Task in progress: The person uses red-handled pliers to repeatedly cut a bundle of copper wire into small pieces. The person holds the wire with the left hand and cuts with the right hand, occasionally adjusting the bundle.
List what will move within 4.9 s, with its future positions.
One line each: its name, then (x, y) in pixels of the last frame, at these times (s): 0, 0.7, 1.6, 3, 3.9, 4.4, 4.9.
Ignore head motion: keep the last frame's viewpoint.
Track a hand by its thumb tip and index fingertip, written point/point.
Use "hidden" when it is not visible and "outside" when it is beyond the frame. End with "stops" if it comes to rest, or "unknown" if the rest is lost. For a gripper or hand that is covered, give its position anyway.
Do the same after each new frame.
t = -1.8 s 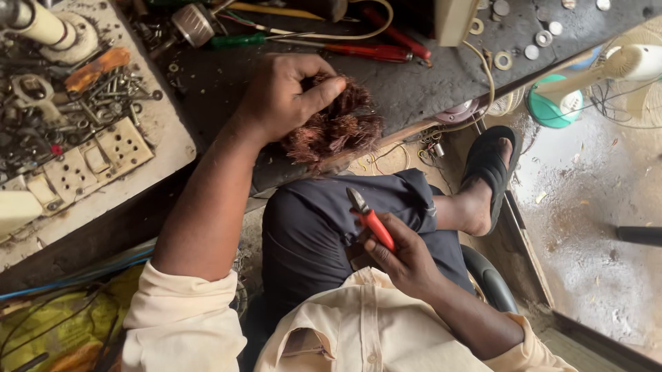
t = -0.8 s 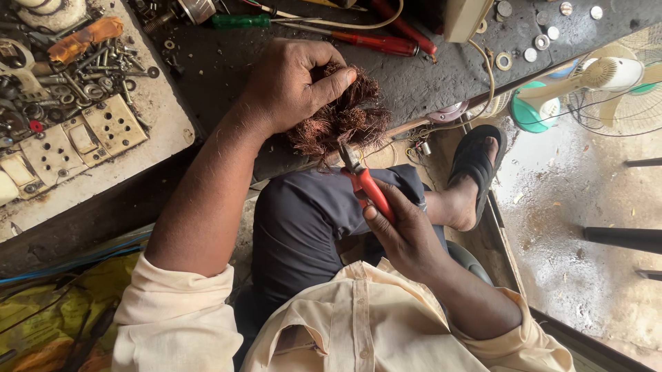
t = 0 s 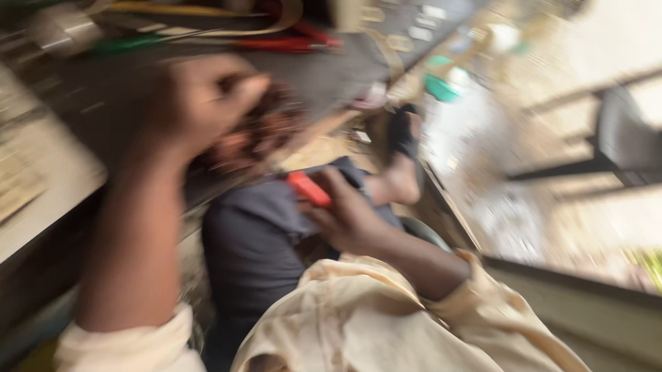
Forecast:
copper wire bundle: (257, 129) (262, 131) (252, 137) (262, 137) (266, 145) stops
red-handled cutting pliers: (303, 186) (308, 187) (328, 206) (307, 183) (309, 186) (311, 188) (317, 190)
left hand: (260, 83)/(252, 79) (259, 84)/(249, 76) (250, 92)/(241, 93) (261, 97)/(245, 93) (265, 98)/(245, 101) (268, 105)/(249, 104) (265, 105)/(249, 103)
right hand: (306, 211)/(303, 188) (304, 189)/(297, 177) (326, 238)/(316, 211) (311, 212)/(300, 189) (296, 203)/(293, 188) (301, 210)/(296, 205) (327, 215)/(301, 202)

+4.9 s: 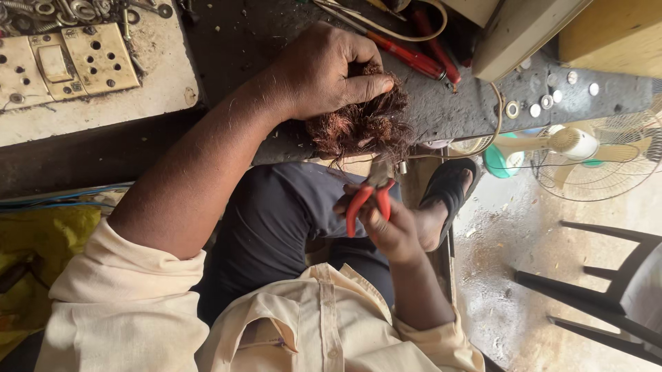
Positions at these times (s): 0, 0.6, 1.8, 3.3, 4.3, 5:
red-handled cutting pliers: (374, 189) (367, 188) (368, 175) (366, 181) (363, 189) (362, 193)
right hand: (373, 215)/(351, 191) (360, 210)/(359, 188) (356, 195)/(354, 179) (348, 192)/(350, 185) (338, 189)/(336, 184) (361, 217)/(339, 207)

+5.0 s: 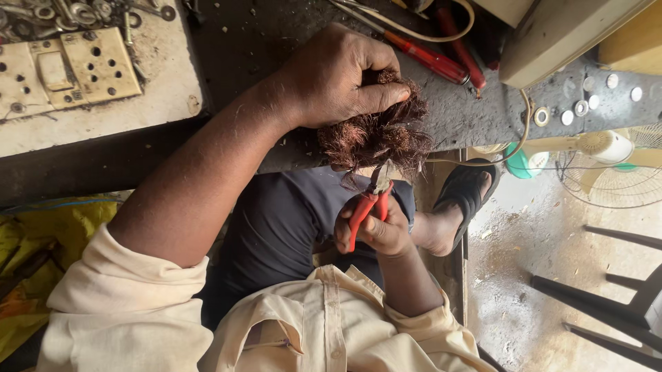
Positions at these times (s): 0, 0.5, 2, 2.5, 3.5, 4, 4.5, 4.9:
copper wire bundle: (378, 127) (376, 130) (396, 138) (383, 134) (382, 161) (381, 147) (375, 141) (367, 140)
red-handled cutting pliers: (373, 198) (441, 239) (441, 127) stops
left hand: (407, 97)/(391, 88) (405, 95)/(389, 78) (360, 187)/(358, 123) (377, 191)/(373, 166) (361, 207)/(376, 198) (362, 199)/(368, 197) (361, 195)/(341, 213) (359, 198)/(342, 205)
right hand: (371, 224)/(349, 212) (436, 229)/(418, 234) (433, 183)/(456, 165) (390, 168)/(403, 162) (379, 189)/(400, 183) (378, 187)/(404, 181) (395, 169)/(411, 160) (395, 158)/(402, 154)

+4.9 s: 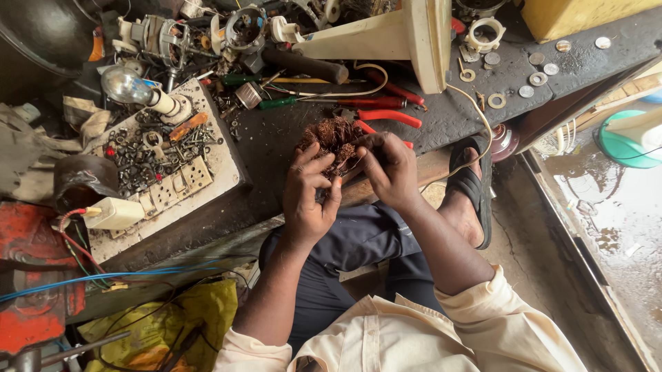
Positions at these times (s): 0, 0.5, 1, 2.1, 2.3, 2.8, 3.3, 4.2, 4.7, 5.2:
copper wire bundle: (331, 144) (335, 145) (338, 143) (335, 141) (337, 139) (338, 140) (337, 134) (345, 133) (341, 131) (342, 137)
left hand: (342, 178)/(327, 182) (328, 184)/(336, 175) (347, 180)/(335, 178) (340, 172)/(335, 169) (340, 172)/(335, 167) (345, 175)/(338, 177) (346, 171)/(341, 167) (351, 170)/(339, 160) (346, 164)/(341, 154) (341, 168)/(328, 151)
right hand: (361, 149)/(366, 146) (362, 143)/(368, 147) (361, 146)/(367, 147) (358, 150)/(369, 146) (358, 150)/(370, 146) (356, 154)/(369, 147) (358, 161)/(365, 140) (354, 158)/(368, 135) stops

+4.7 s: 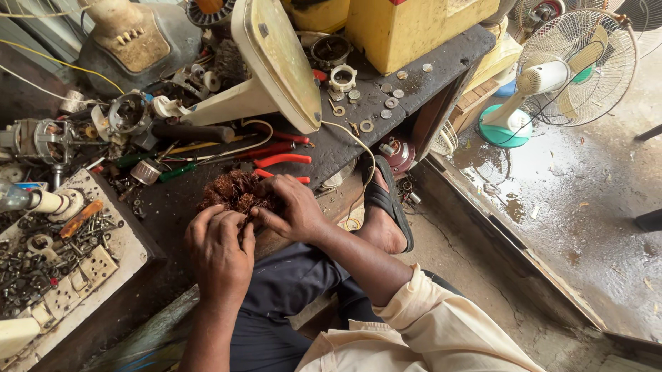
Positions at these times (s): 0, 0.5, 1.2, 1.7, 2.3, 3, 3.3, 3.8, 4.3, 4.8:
copper wire bundle: (236, 195) (240, 200) (233, 200) (230, 199) (228, 197) (233, 193) (235, 193) (233, 192) (231, 197) (261, 206)
red-handled cutting pliers: (273, 166) (273, 166) (271, 156) (262, 148) (332, 184) (290, 221) (288, 217) (283, 213) (291, 213) (293, 211)
left hand: (251, 224)/(241, 217) (249, 230)/(228, 219) (248, 229)/(218, 212) (248, 228)/(218, 213) (250, 223)/(217, 207) (253, 223)/(232, 207) (255, 225)/(235, 206) (253, 224)/(238, 210) (255, 229)/(227, 204) (262, 163)/(236, 157)
right hand: (257, 212)/(263, 190) (263, 218)/(264, 186) (295, 193)/(272, 165) (300, 178)/(272, 152) (331, 204)/(330, 186) (294, 235)/(294, 228) (293, 233)/(295, 225) (290, 227)/(292, 221) (287, 227)/(288, 221) (289, 220)/(290, 222)

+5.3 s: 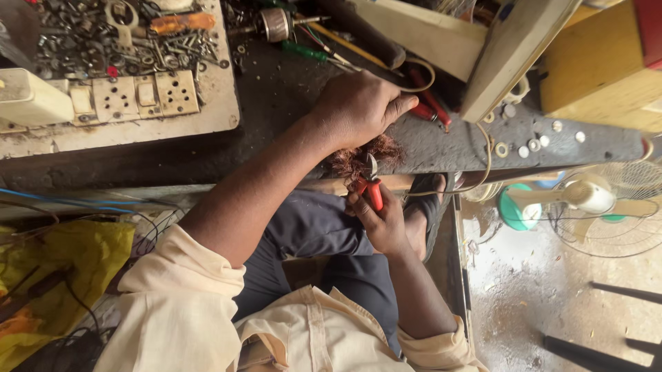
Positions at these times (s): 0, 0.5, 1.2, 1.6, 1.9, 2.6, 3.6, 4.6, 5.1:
copper wire bundle: (366, 153) (362, 157) (362, 156) (360, 156) (353, 155) (350, 164) (357, 158) stops
red-handled cutting pliers: (370, 183) (370, 191) (368, 196) (362, 187) (360, 190) (358, 201) (365, 191) stops
left hand: (415, 102)/(390, 108) (416, 108)/(389, 109) (413, 110)/(384, 112) (413, 113)/(385, 112) (413, 124)/(386, 121) (411, 131)/(381, 130) (417, 125)/(390, 124) stops
right hand: (355, 197)/(355, 192) (355, 201)/(352, 194) (355, 207)/(353, 198) (352, 203)/(344, 194) (356, 217)/(353, 204) (344, 208)/(348, 196) (351, 208)/(350, 192) (360, 215)/(356, 192) (362, 211)/(356, 202)

